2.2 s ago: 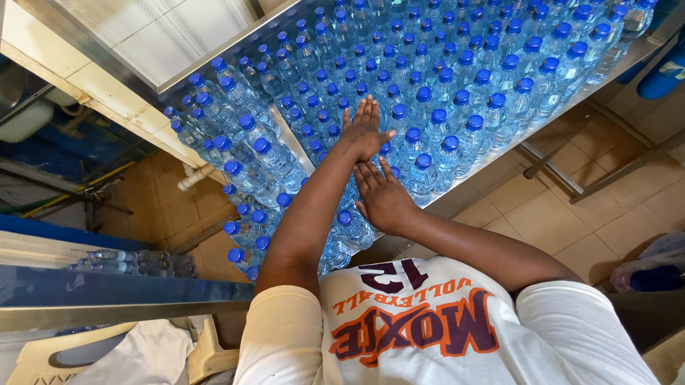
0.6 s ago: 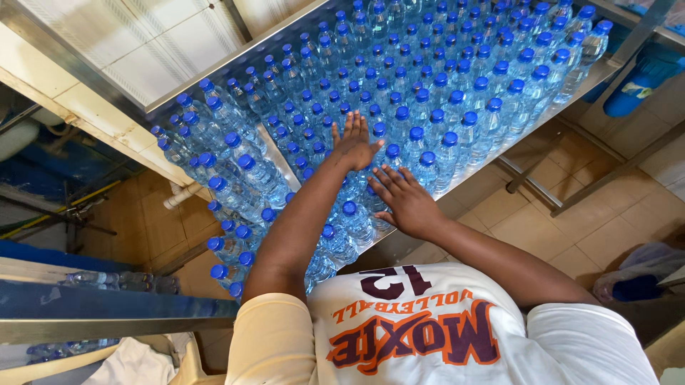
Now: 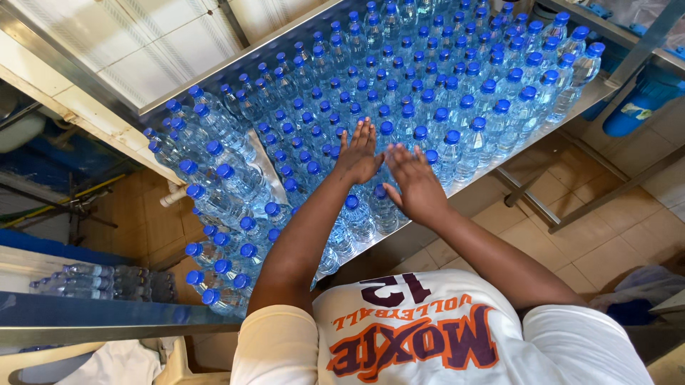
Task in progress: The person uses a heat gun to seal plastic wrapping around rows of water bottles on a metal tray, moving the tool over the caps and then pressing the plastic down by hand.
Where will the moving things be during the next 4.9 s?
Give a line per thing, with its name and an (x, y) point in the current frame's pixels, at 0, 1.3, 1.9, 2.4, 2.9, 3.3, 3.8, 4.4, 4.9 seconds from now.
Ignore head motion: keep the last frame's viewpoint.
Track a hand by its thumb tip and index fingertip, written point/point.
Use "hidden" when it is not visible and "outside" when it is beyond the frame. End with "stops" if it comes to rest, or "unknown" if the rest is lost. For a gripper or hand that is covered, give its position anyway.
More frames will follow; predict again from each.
left hand: (385, 151)/(373, 127) (412, 132)/(415, 109) (455, 100)/(437, 78) (448, 103)/(434, 80) (476, 89)/(456, 67) (480, 89)/(461, 66) (472, 83)/(462, 66) (505, 66)/(510, 53) (519, 58)/(507, 44)
right hand: (381, 185)/(384, 157) (410, 161)/(413, 136) (419, 173)/(415, 144) (462, 158)/(449, 131) (466, 160)/(455, 135) (484, 116)/(487, 84) (486, 119)/(482, 89) (510, 92)/(510, 70) (511, 103)/(509, 73)

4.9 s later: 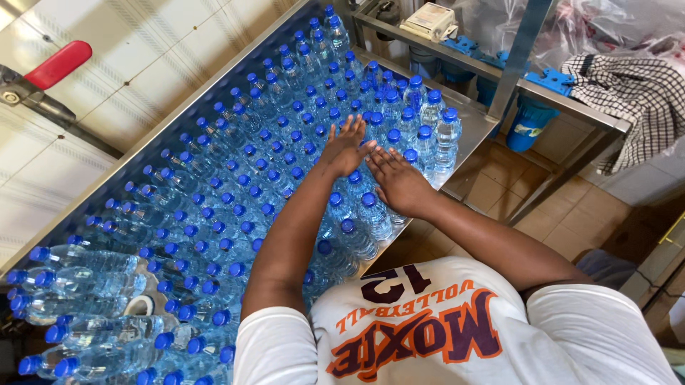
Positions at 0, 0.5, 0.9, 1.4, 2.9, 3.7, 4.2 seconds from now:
left hand: (374, 141)/(365, 123) (397, 132)/(379, 108) (392, 132)/(373, 108) (411, 105)/(392, 84) (405, 91)/(391, 89) (376, 95)/(361, 83) (376, 93)/(361, 80)
right hand: (378, 190)/(368, 161) (404, 180)/(391, 161) (422, 175)/(403, 151) (433, 152)/(420, 137) (412, 92)/(403, 86) (375, 86)/(361, 65) (375, 86)/(360, 64)

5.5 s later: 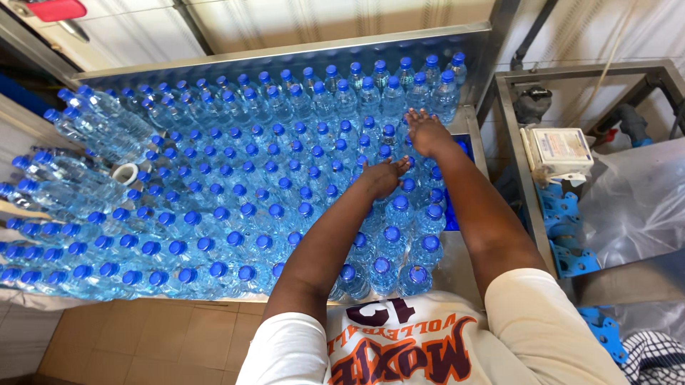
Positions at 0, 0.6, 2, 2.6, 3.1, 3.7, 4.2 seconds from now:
left hand: (402, 183)/(409, 164) (387, 182)/(389, 178) (361, 175)/(368, 163) (384, 168)/(384, 152) (387, 169)/(389, 149) (366, 155)/(369, 136) (364, 159)/(368, 141)
right hand: (410, 130)/(406, 115) (412, 129)/(407, 112) (386, 197)/(382, 196) (398, 162)/(384, 163) (393, 144)/(370, 120) (394, 138)/(369, 122) (343, 194)/(326, 191)

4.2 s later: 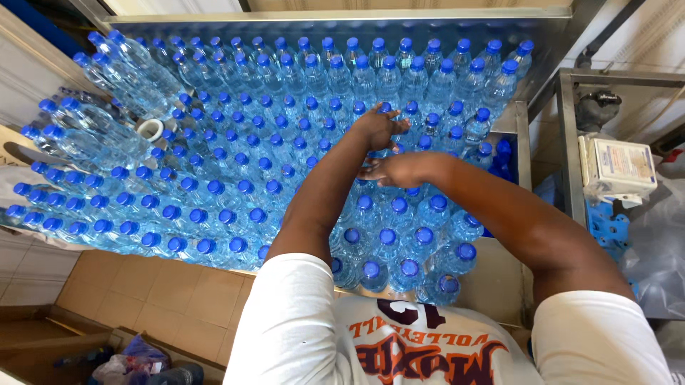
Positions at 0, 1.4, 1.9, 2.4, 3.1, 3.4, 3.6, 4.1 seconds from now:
left hand: (399, 149)/(405, 130) (360, 134)/(362, 121) (355, 144)/(358, 133) (332, 124)/(335, 89) (333, 137)/(337, 113) (331, 137)/(333, 113) (329, 137)/(337, 116) (334, 135)/(330, 120)
right hand: (378, 185)/(360, 179) (374, 110)/(364, 107) (355, 151)/(364, 152) (329, 172)/(309, 164) (315, 171)/(312, 168) (314, 170)/(304, 165) (328, 137)/(322, 142) (311, 104)/(319, 96)

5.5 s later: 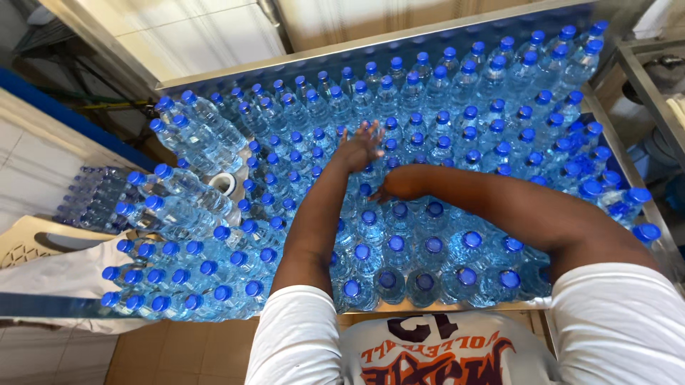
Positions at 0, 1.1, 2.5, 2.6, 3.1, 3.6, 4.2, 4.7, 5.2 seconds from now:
left hand: (384, 152)/(385, 132) (382, 160)/(372, 147) (347, 158)/(343, 140) (333, 158)/(330, 133) (335, 164)/(330, 149) (327, 162)/(327, 153) (315, 173)/(315, 151) (288, 154)/(285, 130) (288, 173)/(287, 153)
right hand: (390, 193)/(389, 201) (348, 135)/(352, 134) (336, 221)/(316, 202) (337, 221)/(314, 202) (317, 135)/(307, 131) (308, 138)/(314, 147) (318, 166)/(327, 165) (291, 217)/(271, 208) (294, 216)/(270, 205)

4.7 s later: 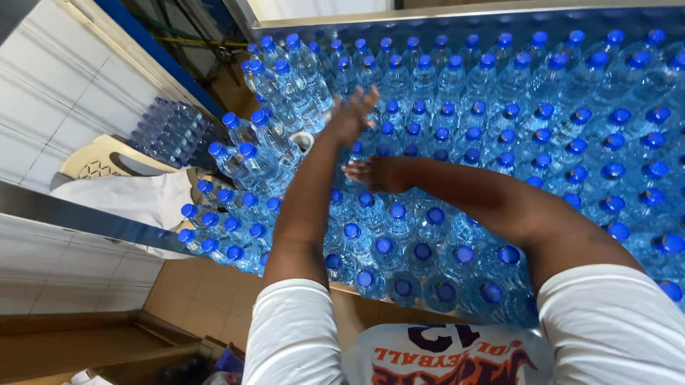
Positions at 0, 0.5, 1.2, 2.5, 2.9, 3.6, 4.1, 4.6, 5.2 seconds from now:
left hand: (375, 123)/(376, 96) (364, 142)/(367, 121) (361, 130)/(357, 123) (381, 131)/(361, 102) (364, 145)/(361, 99) (361, 142)/(366, 100) (366, 135)/(363, 108) (359, 148)/(365, 101) (373, 146)/(363, 101)
right hand: (364, 191)/(345, 177) (366, 190)/(344, 173) (368, 182)/(347, 170) (334, 187)/(326, 163) (340, 185)/(347, 166) (359, 160)/(372, 161) (335, 117)/(334, 79) (378, 105)/(374, 75) (403, 85)/(398, 63)

